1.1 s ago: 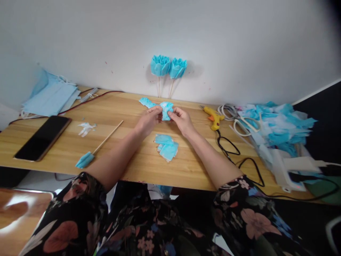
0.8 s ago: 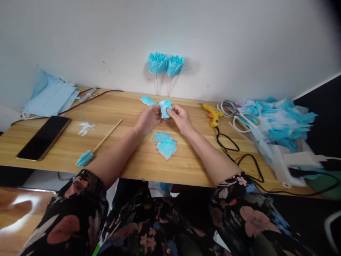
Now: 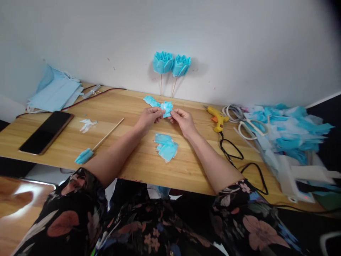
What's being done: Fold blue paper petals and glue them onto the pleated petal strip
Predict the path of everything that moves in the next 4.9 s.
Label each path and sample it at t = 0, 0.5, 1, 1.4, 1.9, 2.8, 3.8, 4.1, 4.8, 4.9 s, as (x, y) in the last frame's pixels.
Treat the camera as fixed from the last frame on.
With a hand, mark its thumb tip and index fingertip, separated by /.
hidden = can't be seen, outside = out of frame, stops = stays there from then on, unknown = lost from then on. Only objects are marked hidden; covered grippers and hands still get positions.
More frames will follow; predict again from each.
left hand: (167, 110)/(162, 117) (169, 112)/(163, 119) (162, 107)/(172, 114) (161, 103)/(161, 100) (164, 107)/(165, 101) (166, 109)/(166, 104) (164, 104)/(162, 100) stops
right hand: (169, 111)/(170, 115) (170, 110)/(173, 117) (179, 105)/(177, 115) (173, 111)/(170, 123) (176, 107)/(170, 116) (172, 109)/(171, 119) (170, 113)/(168, 110) (171, 112)/(171, 112) (173, 112)/(170, 111) (179, 108)/(177, 106)

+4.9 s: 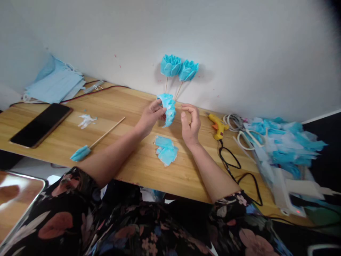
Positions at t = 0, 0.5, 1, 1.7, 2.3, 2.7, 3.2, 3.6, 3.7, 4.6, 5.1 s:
left hand: (170, 108)/(168, 103) (171, 111)/(171, 106) (172, 112)/(172, 107) (169, 111)/(168, 104) (165, 106)/(164, 101) (167, 108)/(166, 102) (170, 113)/(170, 105) (172, 114)/(172, 107) (171, 115)/(171, 106) (167, 110)/(167, 103) (169, 114)/(170, 105)
right hand: (184, 113)/(181, 111) (176, 114)/(174, 104) (174, 115)/(174, 104) unknown

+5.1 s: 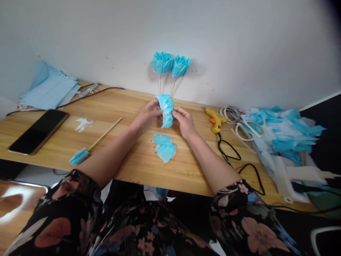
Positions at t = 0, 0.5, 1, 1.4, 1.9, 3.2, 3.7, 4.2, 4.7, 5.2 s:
pleated blue petal strip: (166, 107) (168, 109) (168, 106) (167, 104) (155, 95) (156, 102) (154, 101) (156, 103) (158, 105) (161, 107)
left hand: (165, 111)/(165, 102) (165, 108)/(168, 105) (168, 110)/(168, 103) (167, 109)/(168, 100) (150, 89)/(152, 95) (149, 90)/(151, 98) (149, 90)/(152, 95) (151, 91)/(154, 96) (155, 94)/(156, 98) (152, 92)/(157, 102)
right hand: (171, 110)/(169, 111) (173, 108)/(174, 116) (174, 108)/(172, 109) (171, 99)/(170, 99) (159, 91)/(162, 102) (156, 97)/(159, 101) (156, 94)/(157, 100) (157, 92)/(161, 99) (160, 85)/(161, 93) (162, 88)/(164, 93)

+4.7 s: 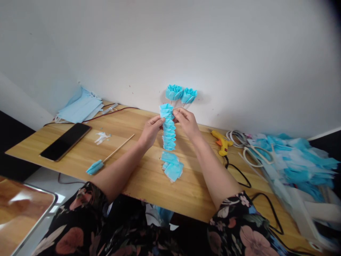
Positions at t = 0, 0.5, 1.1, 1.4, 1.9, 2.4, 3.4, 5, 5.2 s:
pleated blue petal strip: (169, 127) (171, 128) (164, 125) (150, 113) (162, 123) (166, 127) stops
wooden skewer with blue bud: (109, 156) (109, 156) (109, 156) (109, 156) (109, 156) (109, 156) (109, 156) (112, 168) (107, 162)
left hand: (167, 118)/(167, 120) (164, 116)/(167, 123) (157, 109)/(159, 117) (132, 98)/(139, 103) (147, 102)/(147, 108) unknown
right hand: (172, 111)/(172, 117) (173, 113)/(174, 117) (174, 111)/(164, 113) (167, 127)/(160, 123) (173, 139)/(170, 124) (184, 139)/(182, 134) (184, 147)/(177, 143) (182, 147)/(177, 146) (182, 148)/(177, 146)

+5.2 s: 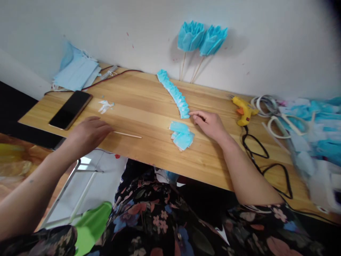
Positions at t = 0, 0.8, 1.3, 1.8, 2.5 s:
left hand: (109, 131)/(115, 134) (103, 102)/(102, 94) (115, 98)/(116, 92) (111, 97)/(114, 91) (142, 176)/(154, 172)

